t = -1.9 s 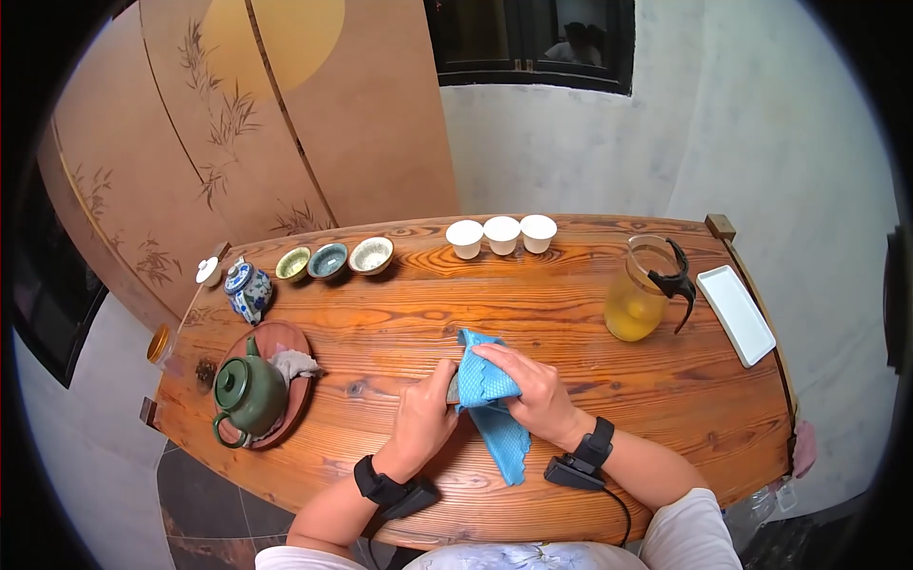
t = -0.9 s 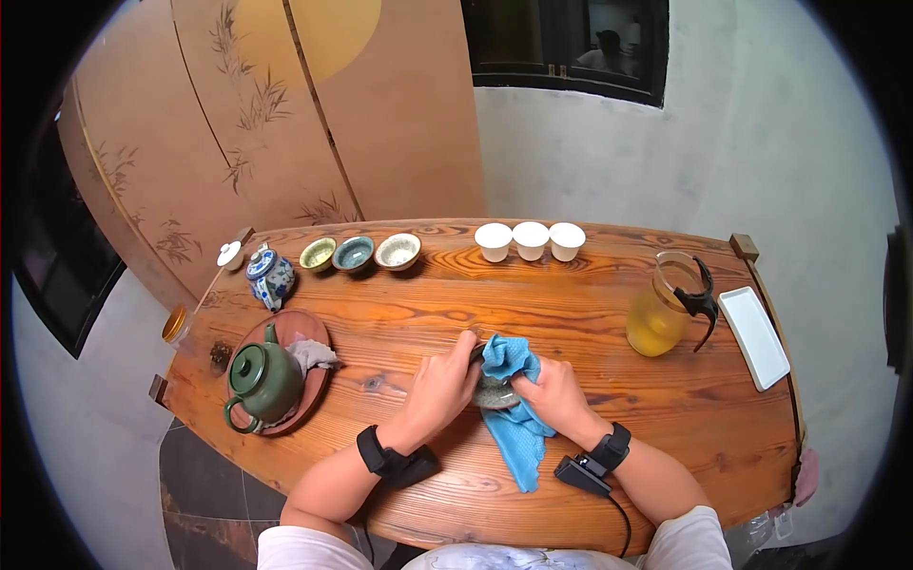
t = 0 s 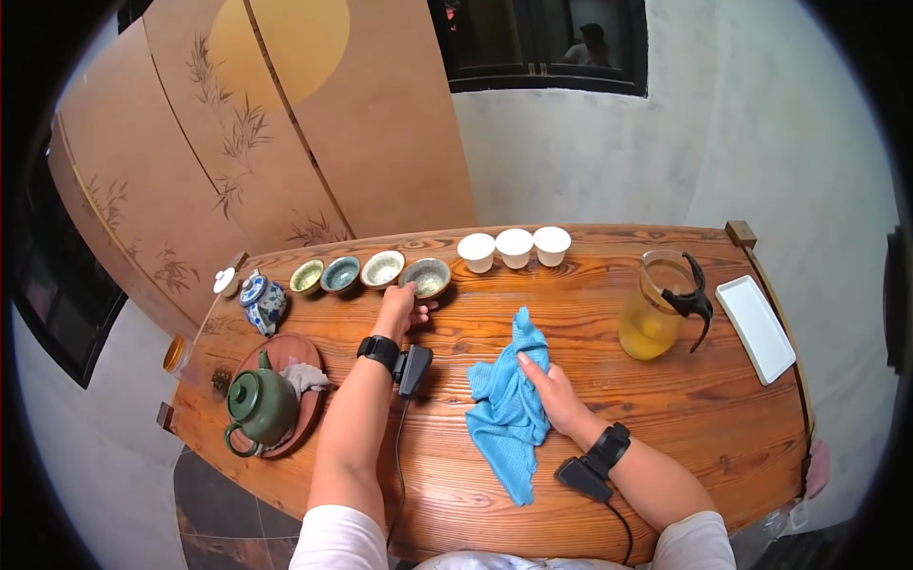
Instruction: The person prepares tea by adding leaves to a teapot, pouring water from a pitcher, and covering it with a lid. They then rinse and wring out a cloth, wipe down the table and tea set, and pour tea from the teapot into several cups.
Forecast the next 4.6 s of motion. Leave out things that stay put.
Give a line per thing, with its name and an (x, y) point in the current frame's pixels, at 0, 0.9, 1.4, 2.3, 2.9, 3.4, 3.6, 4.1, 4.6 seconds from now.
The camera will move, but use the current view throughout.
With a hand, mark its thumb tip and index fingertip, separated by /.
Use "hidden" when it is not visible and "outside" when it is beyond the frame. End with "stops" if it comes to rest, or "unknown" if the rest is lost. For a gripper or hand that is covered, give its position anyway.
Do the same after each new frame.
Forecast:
blue cloth: (509, 405) (510, 401) (507, 408) (523, 391) (518, 434) (517, 415) (518, 414) (523, 434) (518, 420)
white teacup: (476, 252) (477, 245) (629, 219) (498, 338) (500, 366) (502, 389) (497, 391) (520, 393) (498, 391)
left hand: (414, 281)/(419, 289) (482, 263)/(464, 231) (612, 241)/(621, 193) (504, 359)/(490, 295) (506, 419)/(538, 370) (500, 415)/(491, 354) (508, 420)/(498, 358) (516, 426)/(515, 360) (503, 422)/(512, 370)
right hand: (521, 357)/(510, 378) (526, 353)/(500, 375) (519, 353)/(507, 384) (543, 340)/(535, 334) (522, 379)/(526, 368) (534, 374)/(537, 370) (538, 373)/(537, 374) (522, 388)/(524, 376) (534, 381)/(531, 376)

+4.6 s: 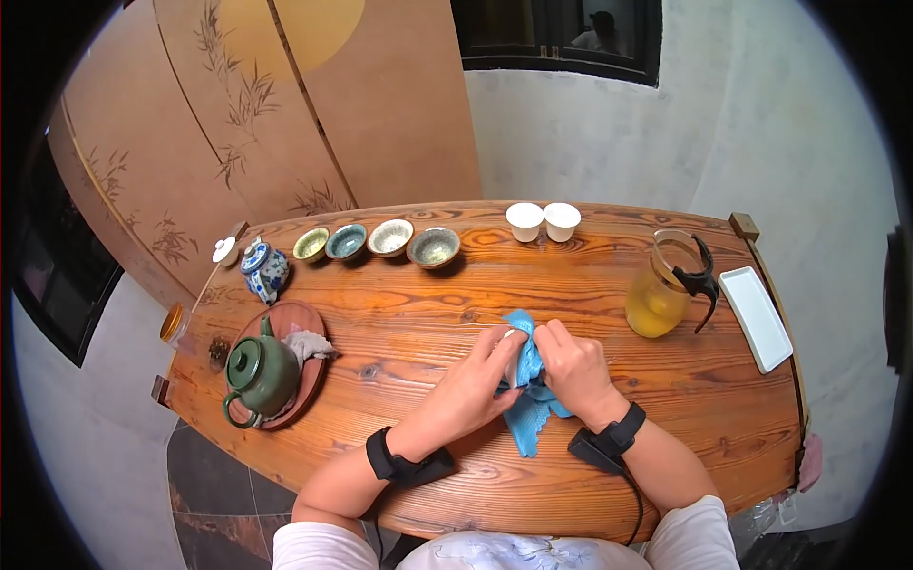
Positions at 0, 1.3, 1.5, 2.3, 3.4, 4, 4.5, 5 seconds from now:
blue cloth: (529, 389) (525, 388) (525, 378) (529, 372) (530, 376) (535, 381) (537, 380) (535, 347)
white teacup: (512, 358) (507, 351) (476, 320) (491, 241) stops
white teacup: (525, 221) (525, 221) (525, 221) (525, 221) (529, 213) (605, 214) (702, 223) (612, 285)
left hand: (515, 391)/(526, 337) (491, 338)/(505, 315) (469, 310)/(471, 298) (483, 235)/(481, 227) (533, 231)/(523, 200) (660, 220)/(695, 199) (678, 228)/(721, 201) (510, 364)/(521, 300)
right hand: (545, 350)/(545, 345) (524, 363)/(537, 361) (525, 355)/(525, 358) (526, 349)/(525, 356) (527, 350)/(532, 359) (530, 349)/(532, 354) (535, 345)/(533, 348) (536, 350)/(533, 341)

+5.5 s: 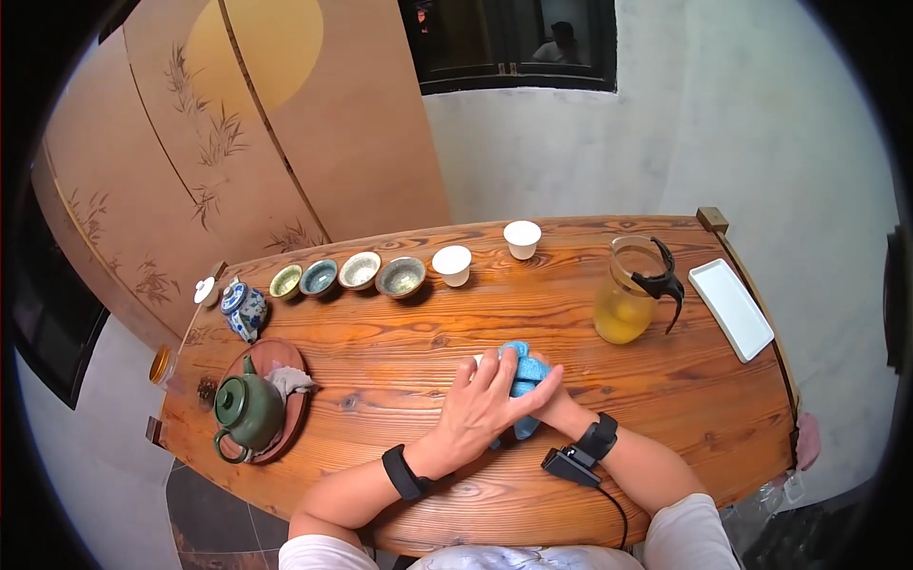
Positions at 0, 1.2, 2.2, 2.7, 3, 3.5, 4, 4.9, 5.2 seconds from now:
blue cloth: (526, 376) (508, 386) (505, 395) (503, 394) (501, 393) (500, 392) (504, 393) (498, 388) (528, 319)
white teacup: (452, 265) (452, 265) (452, 265) (452, 265) (456, 264) (443, 301) (418, 345) stops
white teacup: (481, 363) (482, 392) (403, 352) (371, 335) stops
white teacup: (522, 238) (522, 238) (522, 238) (522, 238) (522, 238) (522, 238) (522, 238) (515, 244) (424, 338)
left hand: (505, 394)/(555, 367) (496, 422)/(499, 344) (419, 378)/(405, 335) (372, 338)/(344, 298) (457, 289)/(452, 262) (437, 316)/(436, 319) (413, 370)/(406, 362) (505, 256)/(502, 254) (410, 368)/(415, 365)
right hand: (496, 384)/(496, 373) (499, 377)/(497, 363) (500, 386)/(495, 376) (499, 382)/(496, 374) (499, 382)/(496, 374) (501, 386)/(493, 376) (502, 384)/(496, 374) (505, 375)/(503, 367) (542, 306)/(552, 290)

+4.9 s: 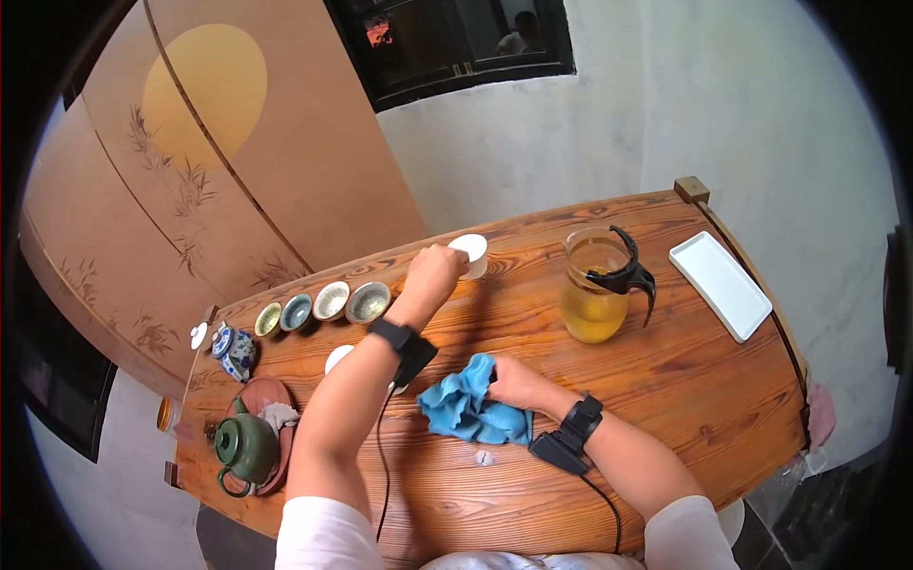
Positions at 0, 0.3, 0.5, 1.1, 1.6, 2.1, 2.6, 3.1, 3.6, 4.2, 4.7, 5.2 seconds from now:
blue cloth: (468, 405) (496, 329) (491, 287) (433, 280) (457, 381) (536, 419) (520, 448) (523, 416) (494, 409) (528, 388) (487, 424) (480, 423)
white teacup: (469, 255) (376, 369) (357, 442) (337, 459) (339, 444) (444, 386) (497, 386) (523, 277) (490, 329) (456, 382) (406, 433) (407, 439)
left hand: (462, 269)/(460, 267) (367, 398)/(372, 395) (351, 470)/(353, 465) (336, 491)/(333, 476) (338, 474)/(339, 466) (426, 419)/(434, 409) (487, 418)/(485, 367) (547, 302)/(516, 231) (590, 250)/(642, 213) (470, 412)/(442, 376) (425, 459)/(395, 434) (428, 466)/(397, 440)
right hand: (472, 391)/(472, 383) (508, 314)/(517, 296) (504, 275)/(517, 247) (422, 292)/(413, 279) (456, 394)/(434, 392) (534, 380)/(516, 375) (492, 423)/(484, 368) (506, 385)/(501, 341) (516, 400)/(513, 380) (564, 335)/(531, 343) (530, 400)/(501, 374) (493, 426)/(482, 413)

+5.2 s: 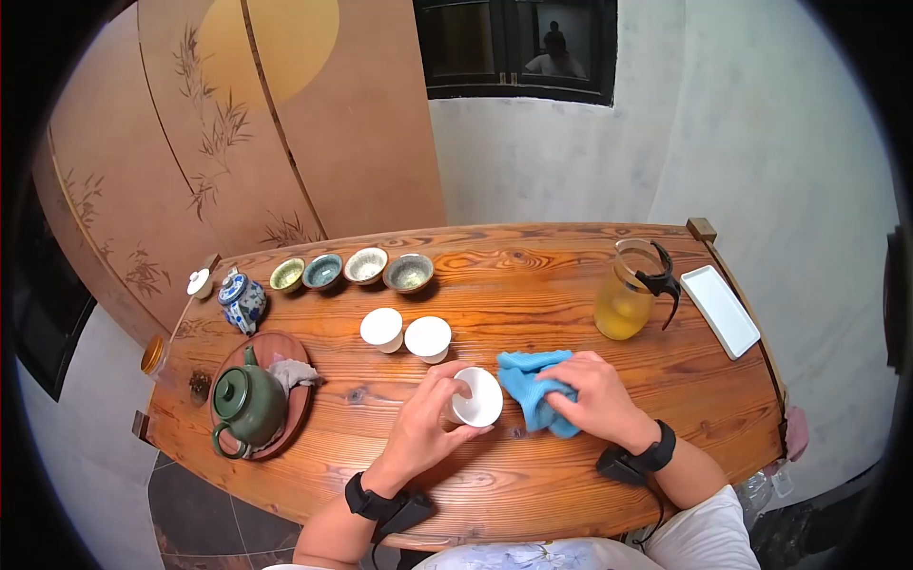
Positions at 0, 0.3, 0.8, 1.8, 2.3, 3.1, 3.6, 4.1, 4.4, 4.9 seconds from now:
blue cloth: (538, 389) (501, 450) (515, 482) (533, 483) (529, 478) (553, 431) stops
grey ceramic tea bowl: (409, 274) (409, 274) (409, 274) (409, 274) (409, 274) (409, 274) (409, 274) (409, 274) (409, 274) (427, 265)
white teacup: (475, 398) (475, 418) (505, 421) (517, 430) (508, 404) (494, 365) (543, 249) stops
left hand: (486, 428)/(466, 398) (494, 441)/(487, 406) (508, 458)/(528, 446) (509, 458)/(522, 419) (497, 462)/(518, 405) (499, 391)/(490, 334) (548, 263)/(532, 234) (553, 259)/(534, 227) (460, 281)/(479, 227) (415, 297)/(438, 249)
right hand: (552, 391)/(544, 379) (504, 426)/(503, 403) (504, 428)/(492, 414) (503, 427)/(491, 421) (506, 425)/(509, 414) (539, 392)/(540, 395) stops

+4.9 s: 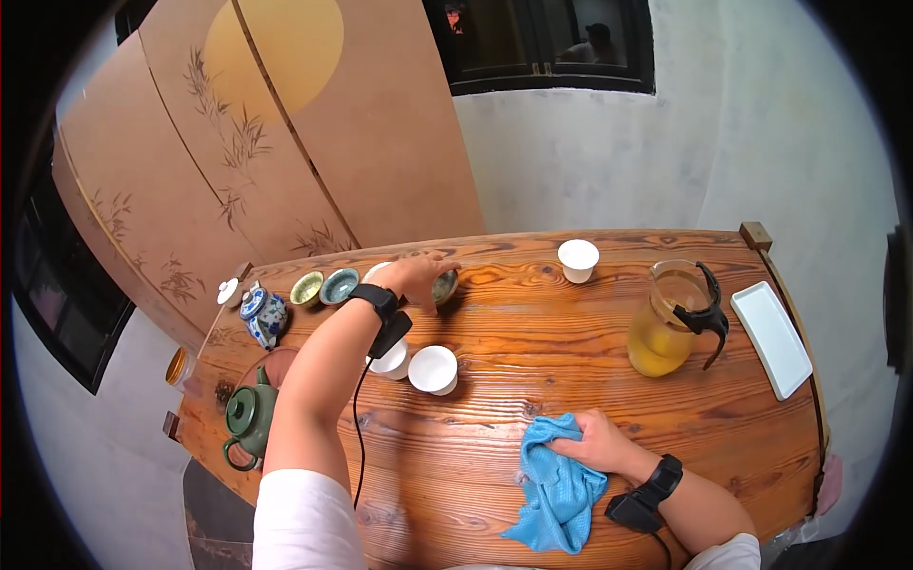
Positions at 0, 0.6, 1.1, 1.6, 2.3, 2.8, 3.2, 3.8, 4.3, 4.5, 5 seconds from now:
blue cloth: (558, 484) (557, 486) (557, 485) (554, 485) (556, 486) (556, 483) (557, 484) (558, 484) (548, 446) (499, 433) (489, 426)
white teacup: (432, 370) (432, 370) (445, 367) (536, 267) stops
white teacup: (388, 359) (388, 359) (388, 359) (388, 359) (388, 359) (393, 359) (461, 295) (498, 268) (535, 265) stops
left hand: (429, 319)/(457, 265) (408, 336)/(432, 299) (437, 385)/(461, 340) (535, 281)/(540, 248) (539, 281)/(542, 242) (388, 385)/(406, 332) (458, 314)/(471, 275) (496, 283)/(510, 248) (506, 405)/(511, 352) (485, 427)/(485, 388) (474, 410)/(475, 394)
right hand: (546, 446)/(552, 441) (548, 445)/(551, 439) (547, 442)/(550, 440) (545, 445)/(549, 440) (547, 445)/(550, 439) (546, 442)/(550, 438) (547, 443)/(550, 438) (546, 445)/(550, 439) (565, 392)/(549, 388) (528, 374)/(505, 376) (499, 379)/(488, 377)

